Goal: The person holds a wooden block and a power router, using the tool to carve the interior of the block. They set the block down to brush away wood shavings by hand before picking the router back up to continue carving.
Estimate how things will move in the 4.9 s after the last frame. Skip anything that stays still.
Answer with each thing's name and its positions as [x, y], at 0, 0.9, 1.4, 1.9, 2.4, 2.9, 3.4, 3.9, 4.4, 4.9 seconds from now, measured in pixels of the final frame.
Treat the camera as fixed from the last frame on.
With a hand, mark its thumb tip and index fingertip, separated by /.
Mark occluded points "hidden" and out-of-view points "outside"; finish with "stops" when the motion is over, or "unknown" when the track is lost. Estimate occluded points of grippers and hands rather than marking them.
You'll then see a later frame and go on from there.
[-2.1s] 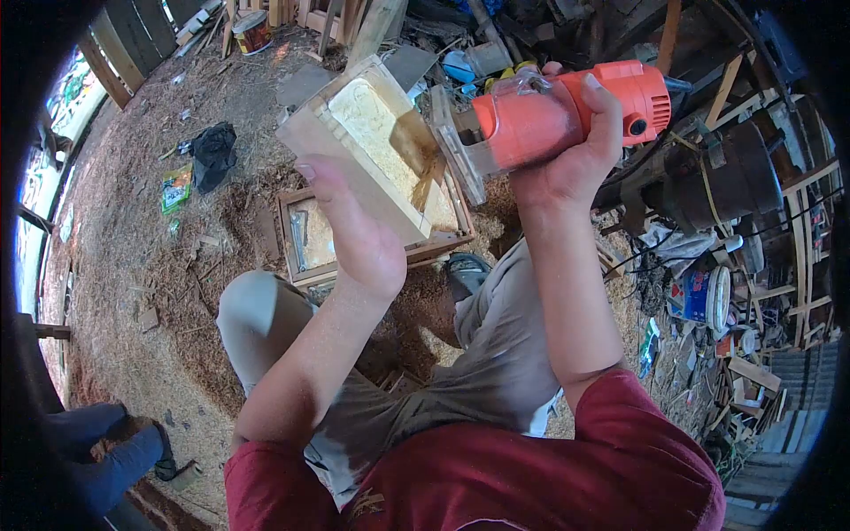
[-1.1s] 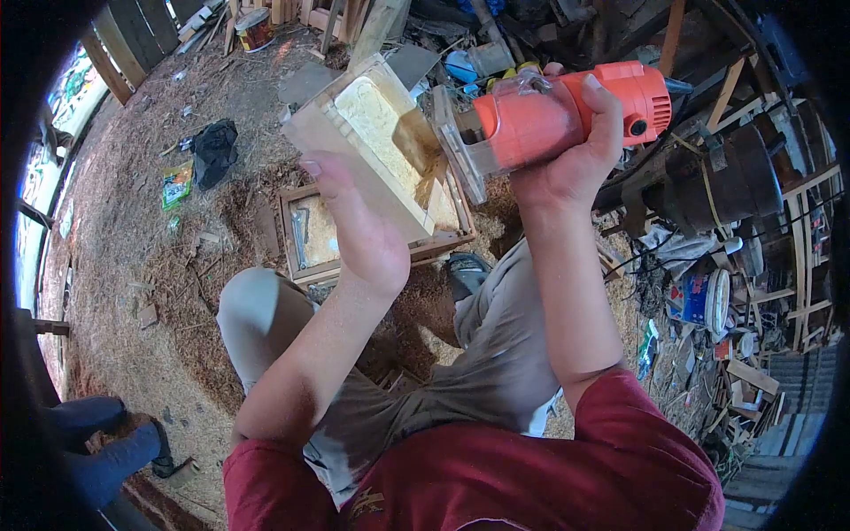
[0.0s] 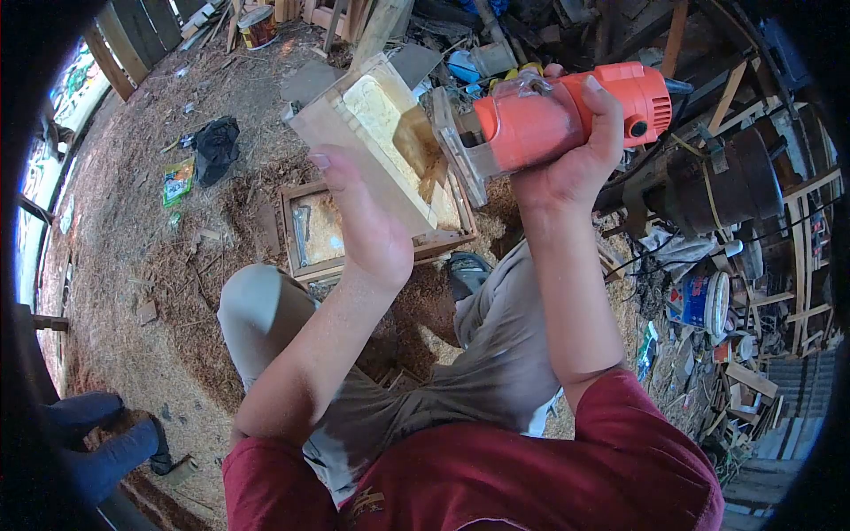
left hand: [304, 157]/[345, 108] [305, 149]/[356, 103] [311, 156]/[358, 107] [330, 166]/[355, 120] [306, 163]/[343, 117] [317, 161]/[349, 112] [320, 154]/[359, 96] [332, 145]/[369, 102] [324, 141]/[358, 94] [323, 147]/[359, 96]
right hand: [594, 83]/[561, 73] [592, 83]/[563, 73] [607, 85]/[580, 71] [604, 86]/[567, 70] [590, 83]/[571, 67] [584, 84]/[567, 69] [590, 82]/[552, 72] [582, 86]/[564, 71] [580, 86]/[546, 68] [577, 85]/[547, 69]

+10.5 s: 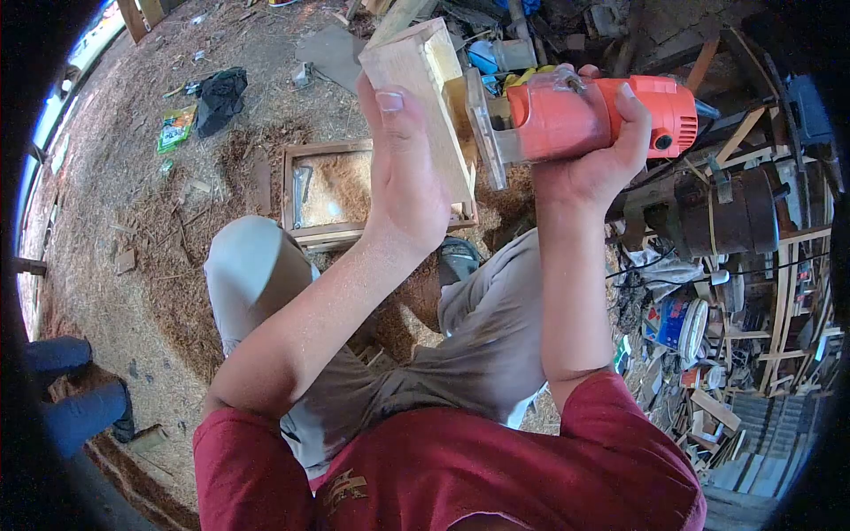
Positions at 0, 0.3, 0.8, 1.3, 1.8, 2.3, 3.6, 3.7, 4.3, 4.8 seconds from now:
orange power router: [586, 118] [583, 117] [582, 117] [577, 118] [609, 120] [608, 120] [594, 118] stops
left hand: [377, 87]/[400, 54] [374, 87]/[395, 54] [366, 88]/[389, 50] [364, 84]/[383, 52] [368, 102]/[414, 68] [353, 120]/[395, 80] [350, 103]/[391, 73] [353, 102]/[393, 74] [355, 100]/[396, 65] [357, 94]/[394, 68]
right hand: [632, 91]/[597, 75] [629, 88]/[592, 74] [619, 90]/[598, 70] [618, 92]/[594, 72] [653, 99]/[626, 82] [650, 98]/[614, 74] [631, 94]/[597, 74] stops

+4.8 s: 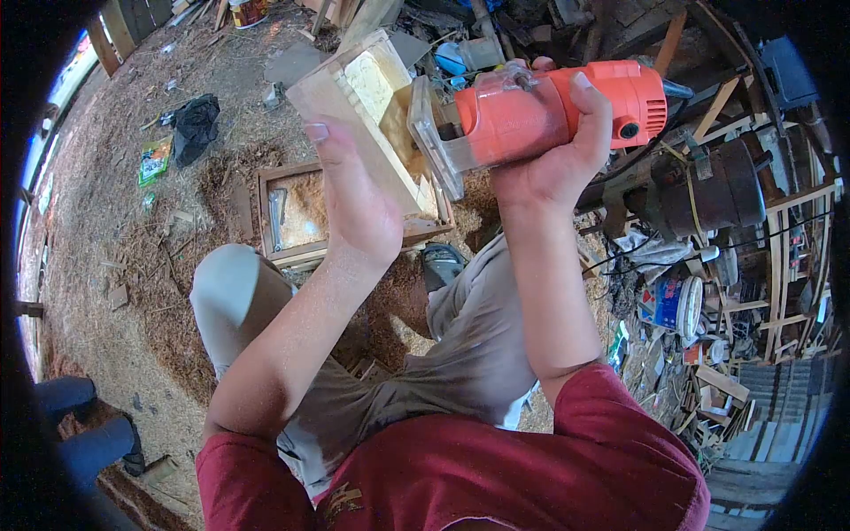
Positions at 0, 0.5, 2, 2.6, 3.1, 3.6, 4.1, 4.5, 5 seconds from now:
left hand: [300, 124]/[343, 88] [300, 123]/[342, 82] [316, 143]/[347, 87] [309, 131]/[348, 86] [299, 132]/[333, 94] [299, 136]/[335, 95] [299, 129]/[339, 87] [301, 129]/[336, 86] [303, 125]/[326, 93]
right hand: [578, 83]/[552, 64] [579, 82]/[560, 66] [596, 83]/[555, 64] [591, 86]/[549, 65] [587, 82]/[562, 68] [584, 86]/[561, 67] [582, 85]/[561, 67] stops

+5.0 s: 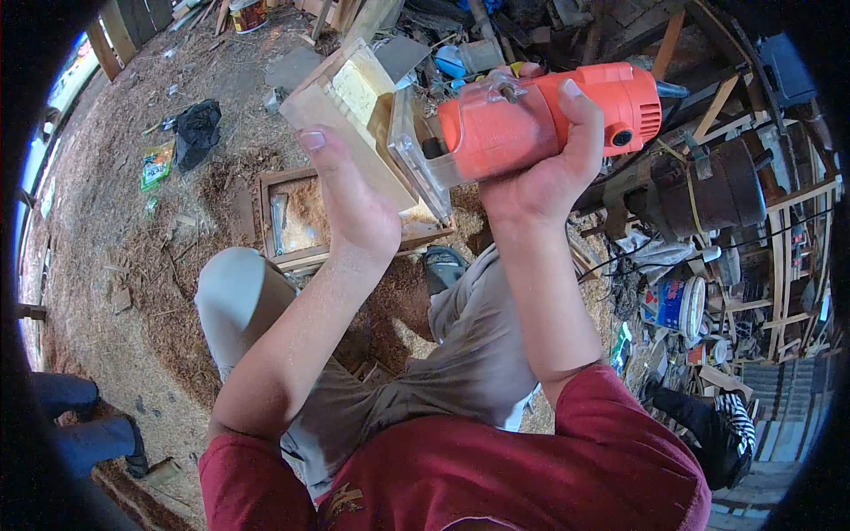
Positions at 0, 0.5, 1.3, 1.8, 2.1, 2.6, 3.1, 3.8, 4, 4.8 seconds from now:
hollowed-out wooden block: [352, 117] [345, 114] [390, 109] [368, 91] [362, 88] [358, 107] [349, 112] stops
orange power router: [533, 121] [537, 123] [604, 129] [597, 122] [575, 120] [554, 112] [533, 107] stops
left hand: [301, 133]/[324, 100] [295, 127]/[329, 82] [315, 108]/[368, 72] [358, 94]/[329, 42] [356, 99]/[316, 47] [262, 134]/[308, 64] [251, 133]/[297, 66] [255, 130]/[302, 60] stops
right hand: [571, 88]/[553, 71] [582, 90]/[543, 73] [662, 114]/[632, 97] [647, 105]/[604, 78] [629, 100]/[576, 74] [605, 87]/[561, 64] [574, 75]/[536, 57] [567, 74]/[536, 57] [568, 72]/[532, 57] [564, 74]/[528, 56]

